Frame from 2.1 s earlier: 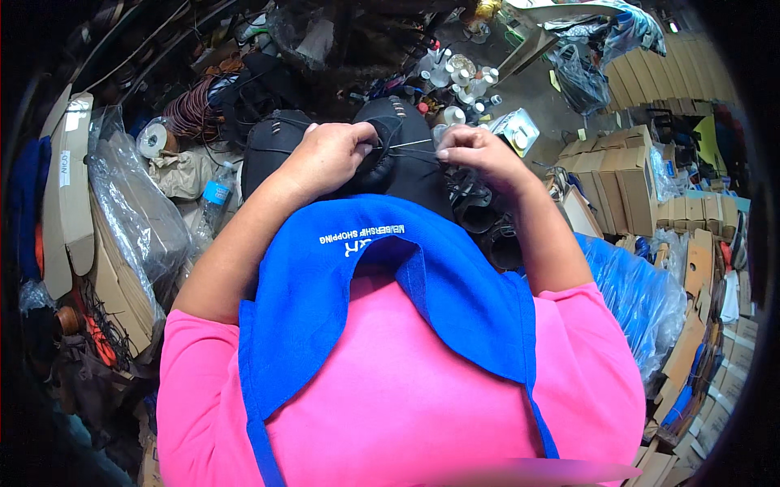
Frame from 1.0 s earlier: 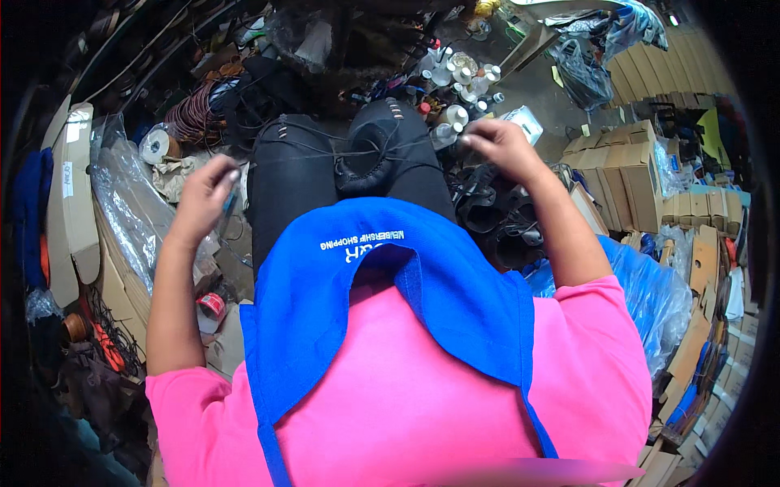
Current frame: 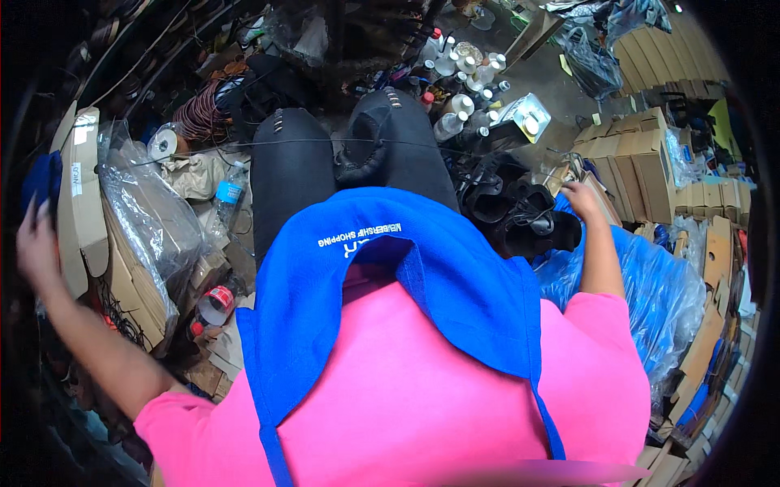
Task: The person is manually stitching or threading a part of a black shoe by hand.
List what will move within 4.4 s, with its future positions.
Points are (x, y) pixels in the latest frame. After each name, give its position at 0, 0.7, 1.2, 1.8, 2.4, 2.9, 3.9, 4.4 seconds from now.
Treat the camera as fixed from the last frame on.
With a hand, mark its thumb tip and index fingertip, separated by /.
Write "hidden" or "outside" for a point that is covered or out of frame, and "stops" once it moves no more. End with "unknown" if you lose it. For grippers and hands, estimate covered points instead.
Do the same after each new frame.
black leather shoe: (362, 146) (370, 148) (371, 151) (371, 154) (361, 149) (361, 149) (375, 162) (365, 144)
black stitching thread: (366, 140) (399, 141) (386, 142) (386, 140) (365, 144) (356, 145) (370, 155) (349, 148)
right hand: (559, 187)/(559, 182) (410, 131)/(402, 127) (409, 146)/(397, 138) (411, 146)/(402, 144) (401, 154)/(407, 141) (465, 103)/(463, 140) (380, 137)/(399, 136) (382, 131)/(394, 124)

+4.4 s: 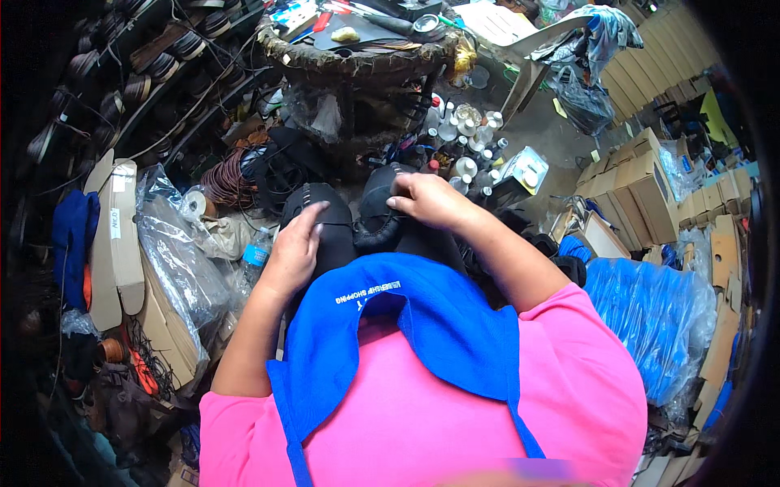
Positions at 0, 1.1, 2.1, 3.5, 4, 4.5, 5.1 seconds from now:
black stitching thread: (363, 220) (399, 223) (401, 218) (390, 220) stops
left hand: (327, 233)/(332, 221) (383, 202)/(389, 195) (384, 212)/(396, 202) (360, 224)/(369, 212) (361, 224)/(371, 212) (362, 223)/(371, 212) (369, 222)/(377, 213)
right hand: (391, 203)/(401, 195) (416, 211)/(405, 206) (416, 207)/(405, 205) (418, 208)/(401, 208) (424, 207)/(402, 207) (423, 208)/(404, 206) (419, 212)/(401, 209)

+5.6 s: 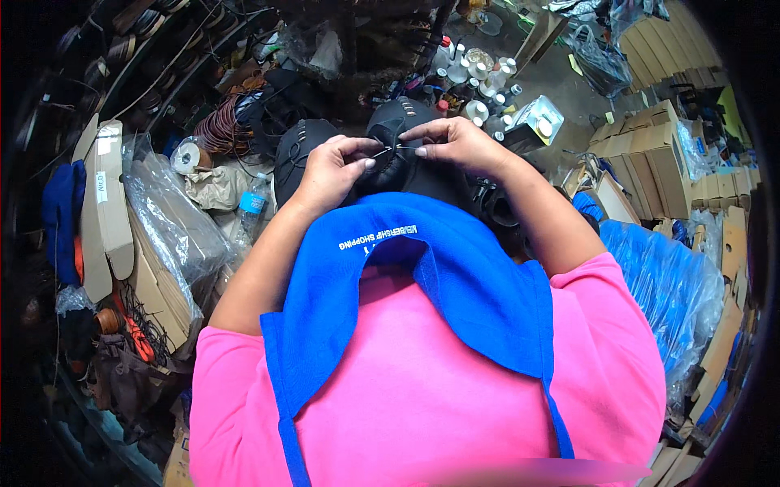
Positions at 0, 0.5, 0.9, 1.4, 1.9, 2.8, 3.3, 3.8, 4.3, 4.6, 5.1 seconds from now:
black stitching thread: (400, 150) (403, 156) (389, 157) (394, 144) (368, 151) (372, 153) (399, 151) (403, 151) (394, 154) stops
silver sewing needle: hidden hidden (409, 146) (408, 144) (471, 136) (544, 132) (485, 134) (396, 145) hidden hidden hidden
left hand: (369, 165)/(376, 147) (389, 153)/(389, 144) (361, 162)/(361, 153) (362, 159)/(361, 153) (309, 177)/(313, 170) (83, 240)/(80, 231) (334, 161)/(337, 128) (384, 150)/(384, 141) (383, 158)/(397, 146) (385, 165)/(402, 151) (369, 159)/(368, 138)
right hand: (418, 155)/(402, 139) (411, 154)/(414, 149) (421, 157)/(421, 149) (425, 119)/(423, 109) (468, 135)/(453, 130) (547, 140)/(543, 131) (460, 148)/(448, 137) (414, 140)/(405, 134) (424, 162)/(409, 156) (422, 158)/(413, 153) (416, 140)/(410, 144)

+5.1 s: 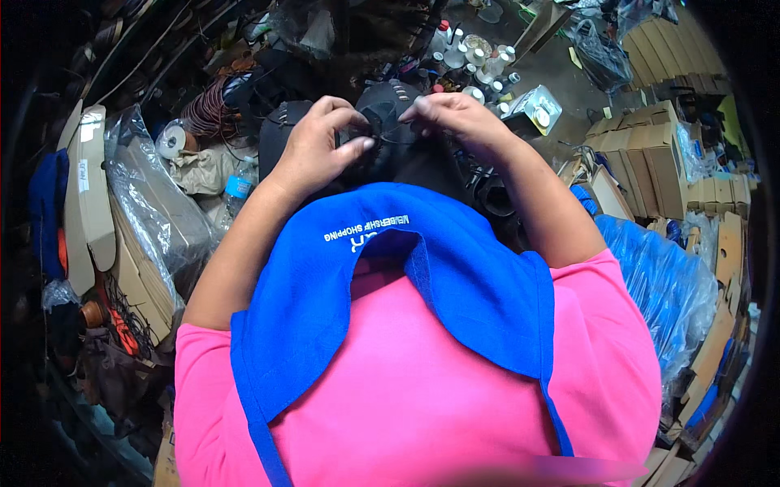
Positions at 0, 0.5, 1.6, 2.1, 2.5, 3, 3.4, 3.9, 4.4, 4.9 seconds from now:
black stitching thread: (388, 136) (372, 130) (389, 136) (346, 131) (330, 134) (376, 137) (400, 143) stops
silver sewing needle: hidden (438, 91) hidden hidden hidden hidden (395, 128) (400, 129) (402, 127) (384, 128)
left hand: (360, 141)/(360, 119) (337, 116)/(333, 104) (257, 82)/(267, 111) (347, 183)/(357, 155) (362, 178)/(369, 150) (374, 182)/(365, 155) (375, 115)/(383, 103) (369, 129)/(386, 118) (381, 130)/(395, 116) (334, 129)/(356, 110)
right hand: (411, 122)/(404, 126) (461, 65)/(437, 71) (532, 117)/(522, 138) (388, 120)/(391, 106) (388, 117)/(406, 119) (421, 143)/(442, 150) (421, 135)/(413, 126) (418, 132)/(410, 123) (418, 130)/(409, 124) (413, 141)/(407, 131)

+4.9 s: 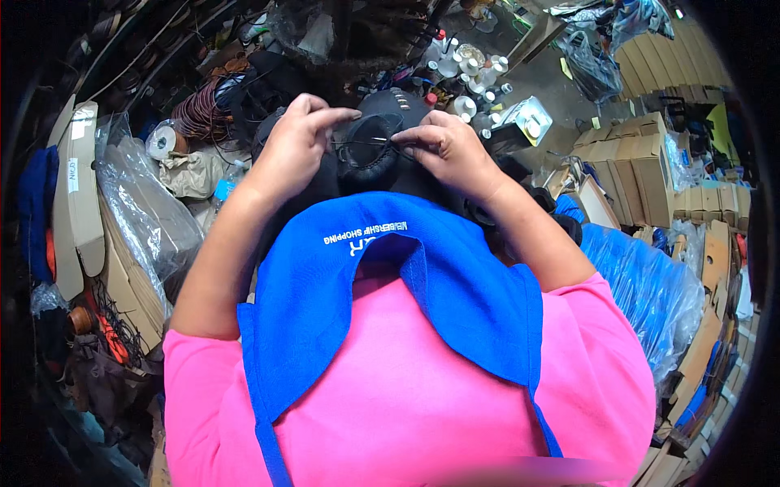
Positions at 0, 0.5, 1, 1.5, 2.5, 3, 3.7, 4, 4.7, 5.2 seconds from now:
black leather shoe: (367, 151) (369, 155) (372, 153) (374, 156) (375, 156) (382, 156) (376, 151) stops
black stitching thread: (397, 150) (391, 151) (396, 151) (397, 152) (390, 144) (405, 122) (367, 141) (337, 130) (376, 142) (398, 143)
silver sewing needle: hidden (369, 142) (372, 142) (382, 140) (403, 136) (419, 135) (445, 105) (481, 128) (523, 159) (389, 138)
silver sewing needle: (380, 139) (381, 142) (383, 141) (378, 142) (367, 143) (324, 141) (245, 142) hidden hidden hidden
left hand: (330, 139)/(353, 120) (345, 154)/(359, 140) (351, 153)/(365, 140) (362, 149)/(378, 139) (355, 149)/(356, 140) (371, 146)/(370, 138) (238, 149)/(242, 144) (372, 183)/(361, 198) (126, 183)/(123, 152) (374, 142)/(372, 129)
right hand: (409, 152)/(403, 142) (421, 149)/(401, 138) (417, 145)/(398, 138) (416, 153)/(397, 142) (412, 144)/(411, 136) (442, 104)/(442, 95) (457, 107)/(452, 108) (385, 116)/(381, 135) (528, 168)/(520, 157) (410, 134)/(400, 128)

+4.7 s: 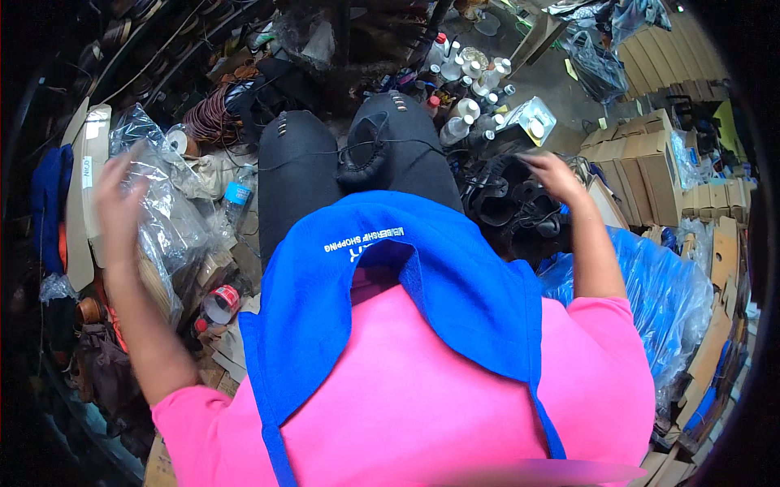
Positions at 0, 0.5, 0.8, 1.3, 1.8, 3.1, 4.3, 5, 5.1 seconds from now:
black stitching thread: (372, 142) (393, 143) (382, 144) (387, 148) (383, 145) (358, 141) (397, 164) stops
silver sewing needle: (522, 157) (385, 138) hidden hidden hidden hidden hidden (389, 144) (390, 145)
left hand: (136, 184)/(133, 155) (371, 142)/(368, 131) (373, 142)/(375, 141) (375, 155)/(390, 147) (361, 144)/(357, 119) (318, 175)/(326, 144) (389, 147)/(379, 134) (369, 142)/(382, 134) (368, 142)/(381, 134)
right hand: (527, 165)/(519, 155) (405, 134)/(395, 128) (398, 144)/(392, 138) (412, 148)/(402, 146) (397, 141)/(394, 137) (395, 125)/(389, 102) (409, 174)/(427, 182) (424, 154)/(405, 142) (425, 155)/(408, 143)

